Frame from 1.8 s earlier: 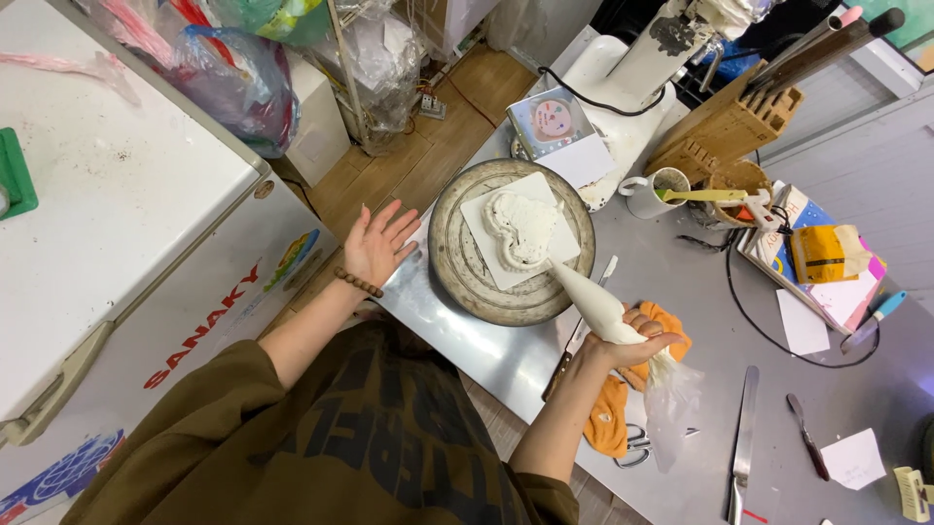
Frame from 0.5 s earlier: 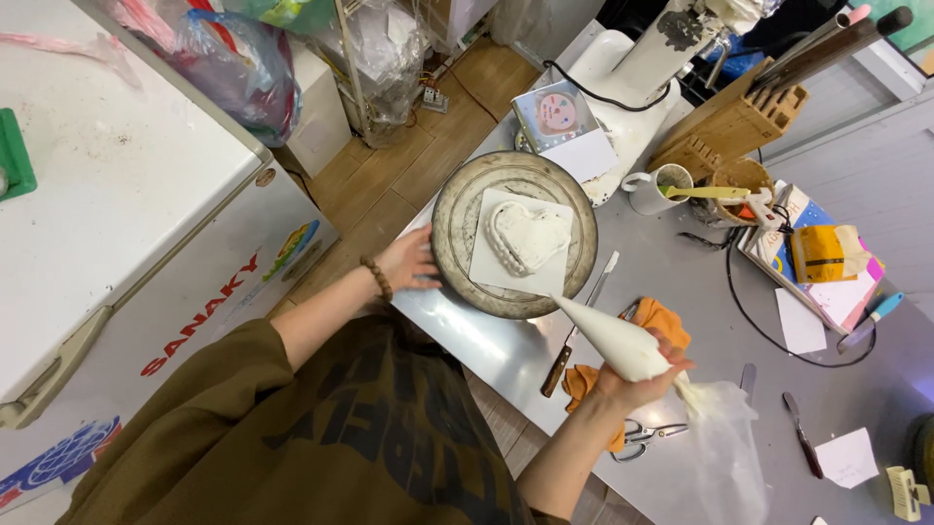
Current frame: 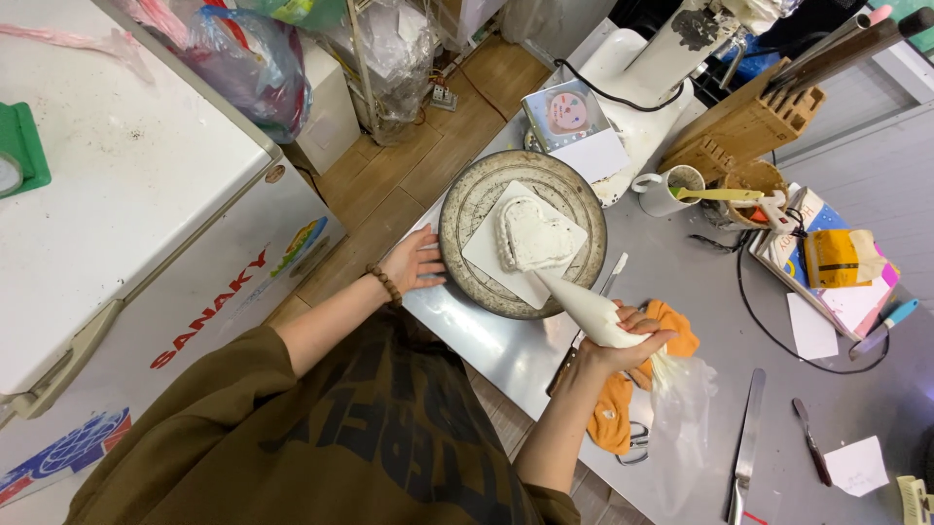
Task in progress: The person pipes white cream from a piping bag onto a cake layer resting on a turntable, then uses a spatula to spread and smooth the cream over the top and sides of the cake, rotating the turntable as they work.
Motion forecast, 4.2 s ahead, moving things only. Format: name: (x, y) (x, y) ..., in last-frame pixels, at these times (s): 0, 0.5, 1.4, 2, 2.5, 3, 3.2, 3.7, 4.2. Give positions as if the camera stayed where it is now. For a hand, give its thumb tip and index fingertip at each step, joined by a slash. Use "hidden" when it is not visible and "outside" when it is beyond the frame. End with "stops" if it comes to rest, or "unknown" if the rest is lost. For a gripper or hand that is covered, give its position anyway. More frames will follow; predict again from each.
piping bag of white cream: (606, 321) (623, 325) (614, 284) (627, 296) (625, 299) (631, 305) (628, 315) (606, 359) (560, 283)
heart-shaped cake on white board: (533, 238) (528, 237) (524, 232) (525, 220) (534, 222) (541, 229) (537, 229) (533, 236) (531, 242)
left hand: (429, 225)/(442, 241) (396, 204)/(420, 207) (383, 210)/(407, 216) (404, 201)/(424, 213) (392, 207)/(414, 219) (390, 209)/(413, 221) (395, 210)/(420, 225) (422, 191)/(441, 203) (436, 184)/(445, 199)
right hand: (678, 341)/(638, 336) (700, 346)/(657, 346) (696, 300)/(654, 304) (710, 316)/(666, 319) (710, 321)/(665, 322) (717, 329)/(671, 329) (720, 344)/(673, 344) (672, 374)/(670, 347) (620, 306)/(592, 303)

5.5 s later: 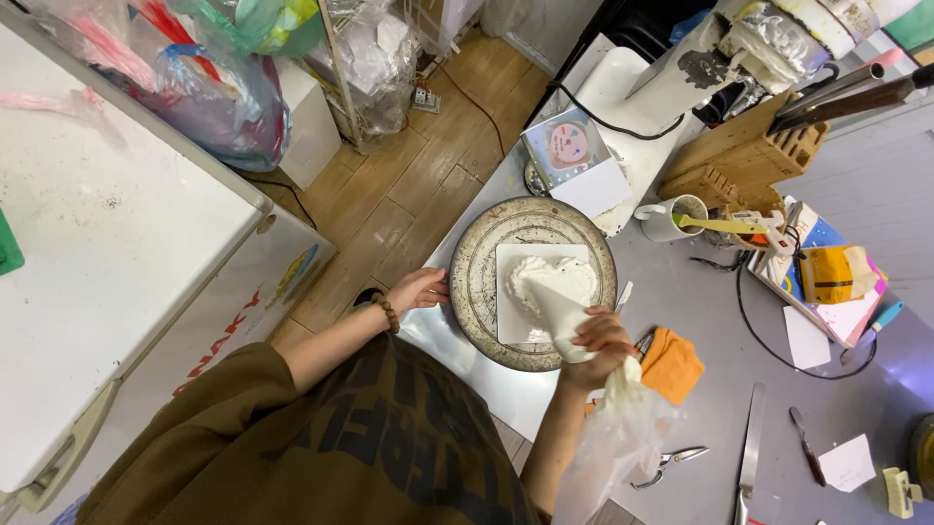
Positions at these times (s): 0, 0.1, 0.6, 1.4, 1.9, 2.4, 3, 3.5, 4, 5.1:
piping bag of white cream: (572, 330) (596, 330) (615, 338) (578, 362) (607, 371) (608, 378) (608, 385) (702, 415) (618, 339) (600, 366)
heart-shaped cake on white board: (550, 287) (549, 288) (546, 288) (545, 288) (545, 286) (545, 284) (547, 287) (538, 290) (532, 281) (534, 278)
left hand: (439, 271)/(446, 277) (438, 271)/(444, 276) (437, 272)/(444, 277) (440, 270)/(449, 282) (442, 270)/(452, 282) (444, 271)/(454, 275) (450, 281)/(458, 274) (425, 236)/(437, 231) (433, 264)/(445, 261) (429, 254)/(444, 247)
right hand: (633, 357)/(594, 348) (655, 360)/(617, 349) (678, 370)/(637, 358) (646, 398)/(606, 385) (675, 409)/(631, 395) (680, 416)/(636, 403) (682, 418)/(638, 407) (755, 442)/(775, 415) (693, 357)/(645, 352) (683, 376)/(637, 378)

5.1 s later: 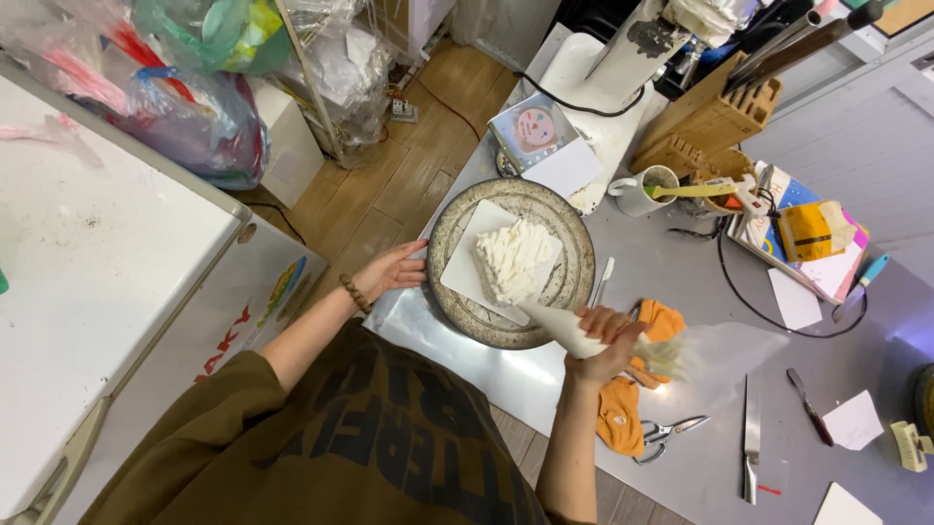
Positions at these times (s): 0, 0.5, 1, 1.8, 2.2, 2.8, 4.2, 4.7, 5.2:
piping bag of white cream: (579, 332) (611, 286) (570, 289) (633, 341) (634, 391) (667, 433) stops
heart-shaped cake on white board: (514, 260) (512, 258) (510, 264) (518, 266) (520, 263) (534, 275) (517, 284) stops
wooden-handled icing spatula: (600, 290) (600, 290) (600, 290) (600, 290) (600, 290) (598, 340) hidden hidden hidden
beige paper tissue: (838, 225) (838, 225) (838, 225) (838, 225) (838, 225) (838, 225) (838, 225) (863, 219) (728, 285)
yellow tissue pack: (807, 232) (807, 232) (807, 232) (807, 232) (807, 232) (807, 232) (807, 232) (807, 232) (770, 269)
left hand: (408, 244)/(424, 239) (403, 244)/(418, 234) (417, 256)/(440, 277) (413, 240)/(419, 236) (436, 250)/(449, 265) (431, 262)/(451, 283) (786, 367)/(783, 350) (891, 252)/(900, 233) (747, 304)/(744, 289)
right hand: (659, 331)/(616, 340) (683, 293)/(639, 298) (639, 292)/(598, 299) (710, 353)/(673, 343) (675, 374)/(664, 373) (562, 378)/(583, 372) unknown

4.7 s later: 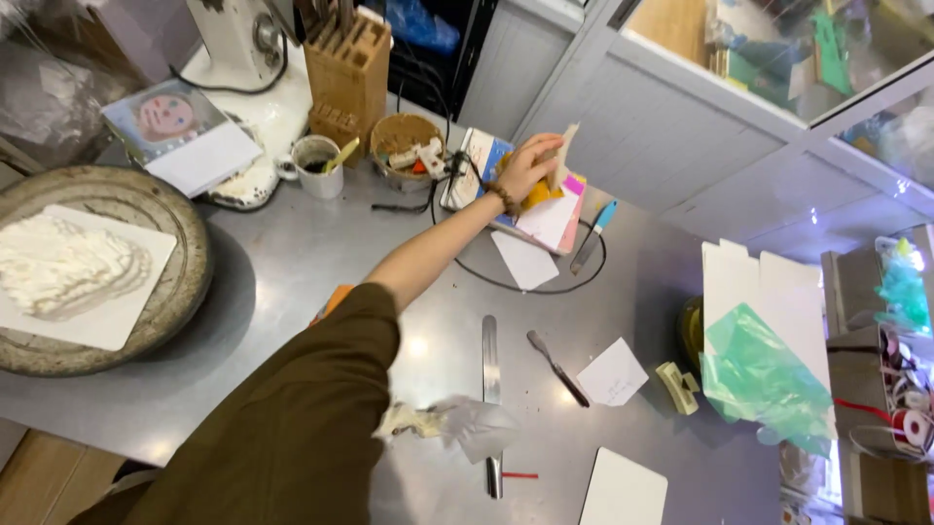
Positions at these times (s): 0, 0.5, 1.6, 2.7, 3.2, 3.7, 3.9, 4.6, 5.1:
heart-shaped cake on white board: (61, 268) (61, 268) (61, 268) (56, 268) (60, 250) (62, 249) (56, 247) (57, 255) (63, 263)
wooden-handled icing spatula: hidden hidden (204, 507) (81, 354) (80, 330) (60, 323) (79, 306) (70, 319) (76, 326)
beige paper tissue: (562, 153) (438, 236) (322, 316) (240, 359) stops
yellow tissue pack: (539, 191) (489, 215) (517, 245) stops
left hand: (555, 167)/(560, 148) (426, 244)/(432, 232) (272, 308)/(283, 287) (53, 344)/(87, 336) (63, 357)/(88, 360) (46, 349)/(78, 331) (53, 357)/(91, 344) stops

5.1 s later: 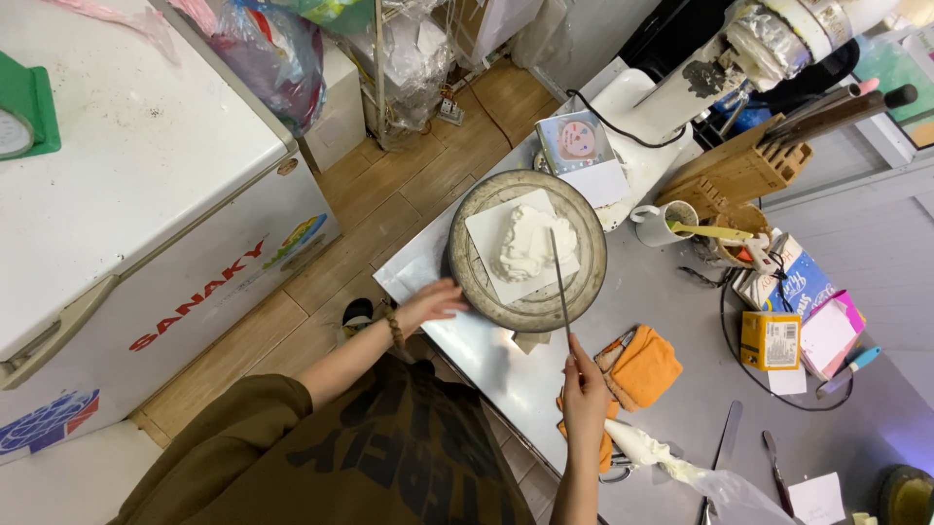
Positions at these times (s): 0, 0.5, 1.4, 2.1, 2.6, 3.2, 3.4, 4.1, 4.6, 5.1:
wooden-handled icing spatula: (565, 309) (564, 333) (577, 322) (605, 253) (551, 222) (548, 216) (555, 241) (539, 217) stops
left hand: (458, 288)/(454, 283) (460, 280)/(453, 272) (462, 286)/(463, 285) (491, 297)/(477, 285) (485, 275)/(481, 270) (477, 255)/(475, 250) (477, 243)/(474, 239) (486, 275)/(469, 261) (491, 279)/(469, 259) (484, 270)/(464, 249)
right hand: (564, 361)/(567, 338) (566, 380)/(572, 358) (574, 365)/(581, 342) (610, 255)/(570, 245) (553, 233)/(551, 234) (550, 235)/(550, 233) (553, 251)/(557, 250) (538, 224)/(539, 230) stops

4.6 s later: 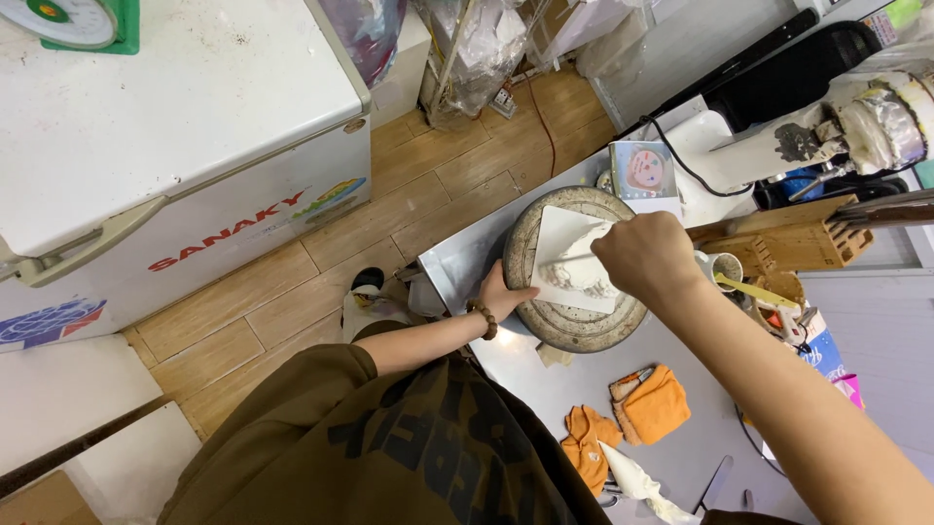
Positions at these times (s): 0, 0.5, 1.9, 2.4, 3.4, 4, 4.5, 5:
heart-shaped cake on white board: (582, 262) (584, 260) (598, 260) (601, 263) (604, 264) (603, 266) (605, 274) (599, 277)
wooden-handled icing spatula: (625, 249) (626, 250) (659, 228) (664, 251) (664, 268) (654, 268) (655, 257) (654, 249)
left hand: (537, 289)/(516, 263) (532, 278)/(514, 251) (546, 347)/(551, 303) (545, 344)/(549, 303) (546, 337)/(548, 299) (537, 317)/(539, 285) (540, 285)/(542, 258) (537, 356)/(558, 321)
right hand: (624, 253)/(622, 261) (621, 256)/(620, 256) (652, 232)/(645, 239) (660, 251)/(652, 258) (654, 269)/(651, 278) (646, 278)/(643, 277) (647, 272)/(644, 269) (649, 256)/(648, 268)

